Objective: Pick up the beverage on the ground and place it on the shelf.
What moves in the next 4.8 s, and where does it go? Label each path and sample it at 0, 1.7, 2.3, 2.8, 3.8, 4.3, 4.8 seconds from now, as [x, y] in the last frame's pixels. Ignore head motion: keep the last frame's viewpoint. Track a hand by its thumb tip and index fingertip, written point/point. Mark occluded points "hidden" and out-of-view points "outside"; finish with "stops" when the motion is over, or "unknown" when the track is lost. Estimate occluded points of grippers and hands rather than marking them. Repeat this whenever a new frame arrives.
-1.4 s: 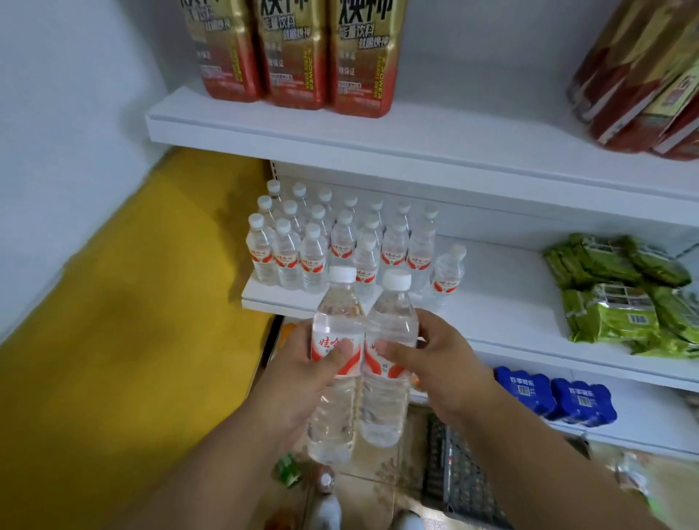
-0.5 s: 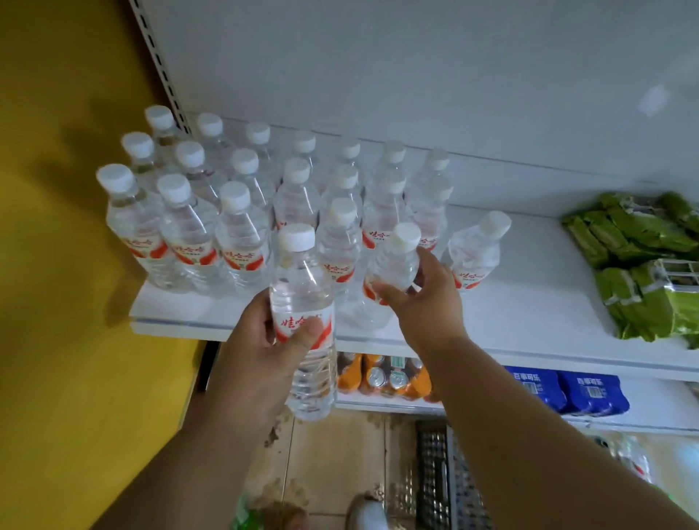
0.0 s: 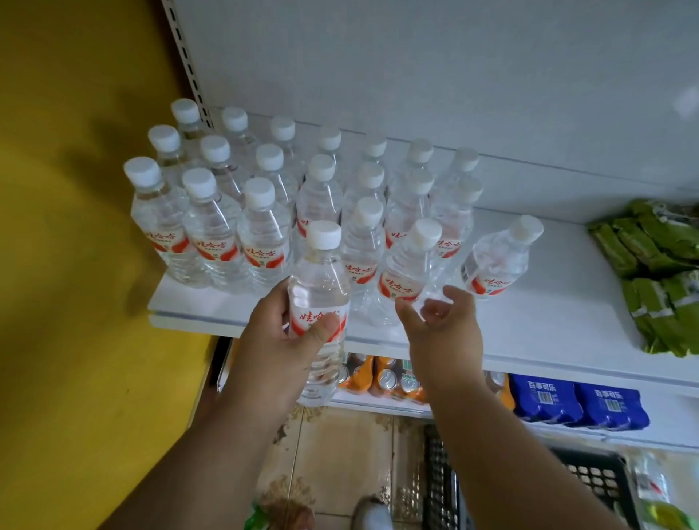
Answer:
clear water bottle with red and white label: [319, 317] [309, 259] [311, 253] stops
left hand: [345, 313]/[330, 283] [297, 302]/[304, 294] [306, 282]/[306, 280] [312, 290]/[314, 287] [355, 290]/[356, 292] [360, 298]/[363, 302] [393, 305]/[398, 308]
right hand: [399, 299]/[439, 279] [296, 211]/[313, 202] [320, 206]/[325, 202] [313, 182]/[328, 191] [362, 210]/[365, 189] [378, 203]/[385, 183] [406, 232]/[424, 220]

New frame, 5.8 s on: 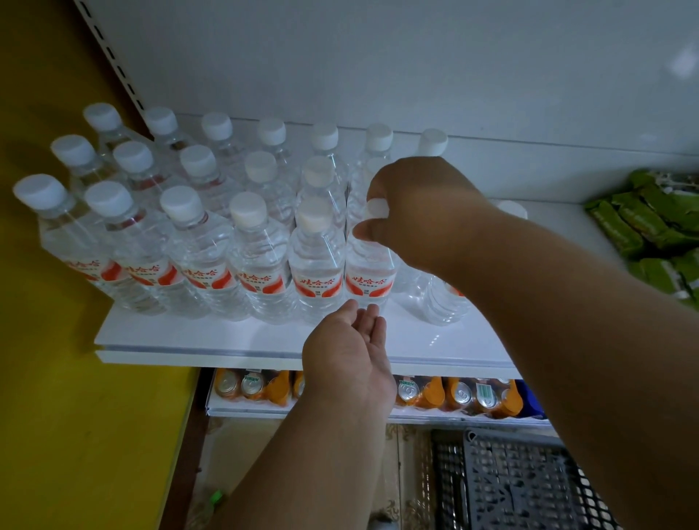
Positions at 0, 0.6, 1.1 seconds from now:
clear water bottle with red and white label: [371, 268] [373, 270] [373, 305]
left hand: [360, 303]/[363, 308] [359, 308]/[360, 307] [278, 465]/[288, 439]
right hand: [351, 221]/[371, 201] [355, 221]/[375, 196] [335, 427]/[350, 381]

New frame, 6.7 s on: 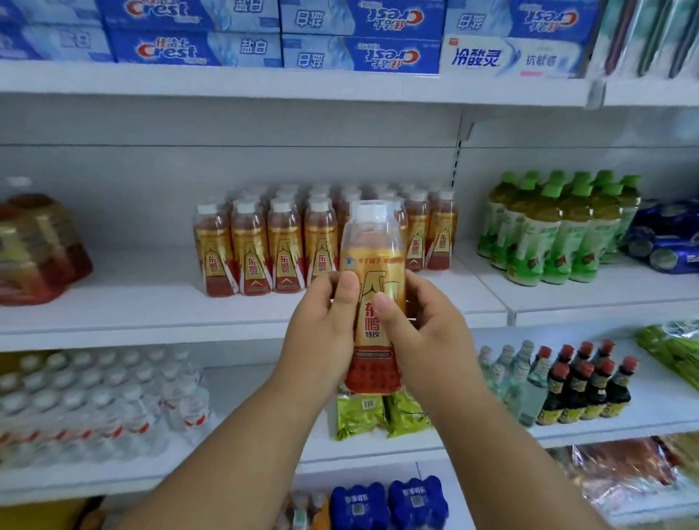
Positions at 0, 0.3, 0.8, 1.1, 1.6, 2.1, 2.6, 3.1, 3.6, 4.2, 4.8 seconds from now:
small gold and red Dongpeng drink bottle: [372, 301] [372, 277] [361, 253] [360, 257] [360, 256] [356, 249] [353, 244] stops
left hand: [365, 279]/[366, 275] [384, 258]/[370, 242] [371, 244]/[364, 234] [370, 250]/[361, 240] [373, 220]/[373, 198] [366, 216]/[365, 202] [363, 211]/[365, 199] stops
right hand: [371, 296]/[379, 274] [375, 278]/[384, 248] [369, 257]/[377, 237] [369, 262]/[373, 246] [348, 294]/[367, 270] [329, 285]/[355, 265] [324, 281]/[355, 259] [330, 278]/[355, 258] [333, 282]/[357, 263] stops

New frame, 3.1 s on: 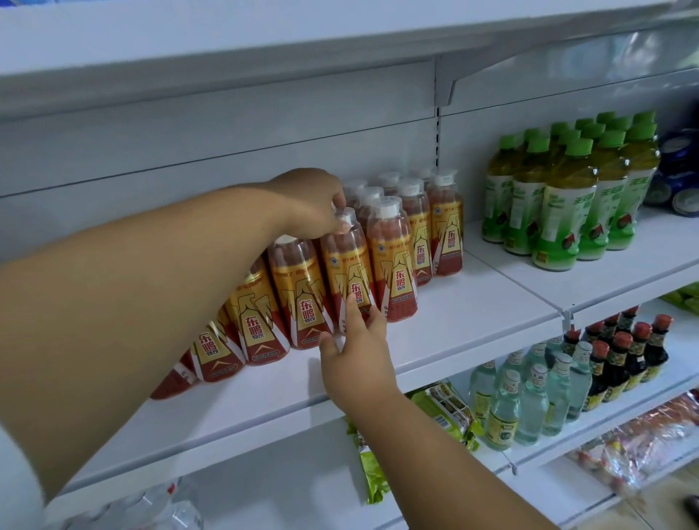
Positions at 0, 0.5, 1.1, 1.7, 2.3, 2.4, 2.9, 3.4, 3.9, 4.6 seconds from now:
left hand: [347, 224]/[342, 203] [349, 223]/[345, 203] [346, 222]/[341, 202] [346, 222]/[340, 203] [350, 223]/[341, 191] [354, 214]/[350, 180] outside unknown
right hand: [325, 330]/[352, 290] [331, 333]/[356, 296] [333, 334]/[357, 300] [334, 332]/[352, 300] [328, 325]/[348, 294] [332, 323]/[353, 287] outside unknown

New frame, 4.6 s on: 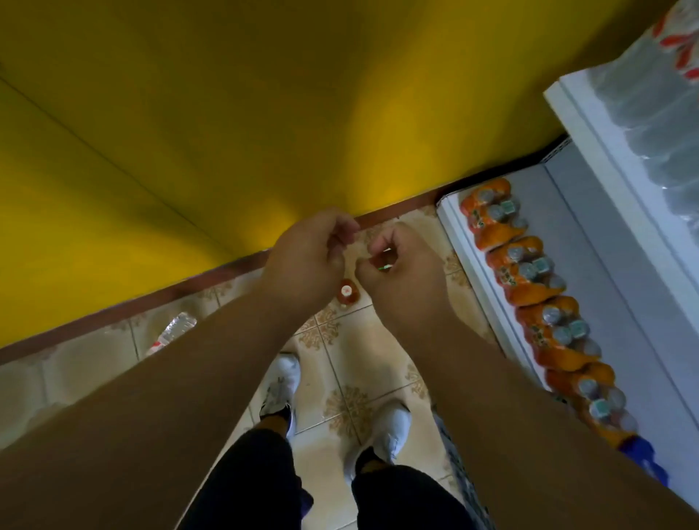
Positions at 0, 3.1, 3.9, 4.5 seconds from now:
large gold and red Huanshen energy drink bottle: [347, 292] [557, 162] hidden hidden

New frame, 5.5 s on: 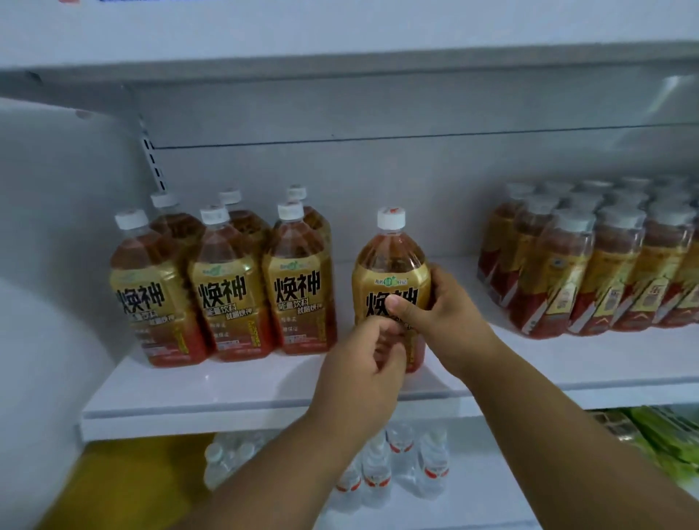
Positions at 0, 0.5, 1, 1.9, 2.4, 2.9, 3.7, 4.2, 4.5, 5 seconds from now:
large gold and red Huanshen energy drink bottle: [391, 293] [379, 269] [369, 257] [367, 254] [366, 253] [367, 252] [352, 251] [352, 251] [352, 251] hidden
left hand: [399, 344]/[408, 336] [395, 309]/[391, 298] [390, 303]/[354, 257] [398, 300]/[355, 255] [398, 301]/[355, 257] [399, 301]/[355, 256] [378, 380]/[380, 332] outside outside outside
right hand: [384, 301]/[397, 274] [369, 271]/[380, 248] [357, 256]/[370, 234] [358, 254]/[364, 233] [356, 252]/[365, 233] [364, 260]/[371, 244] [386, 364]/[390, 351] outside outside outside

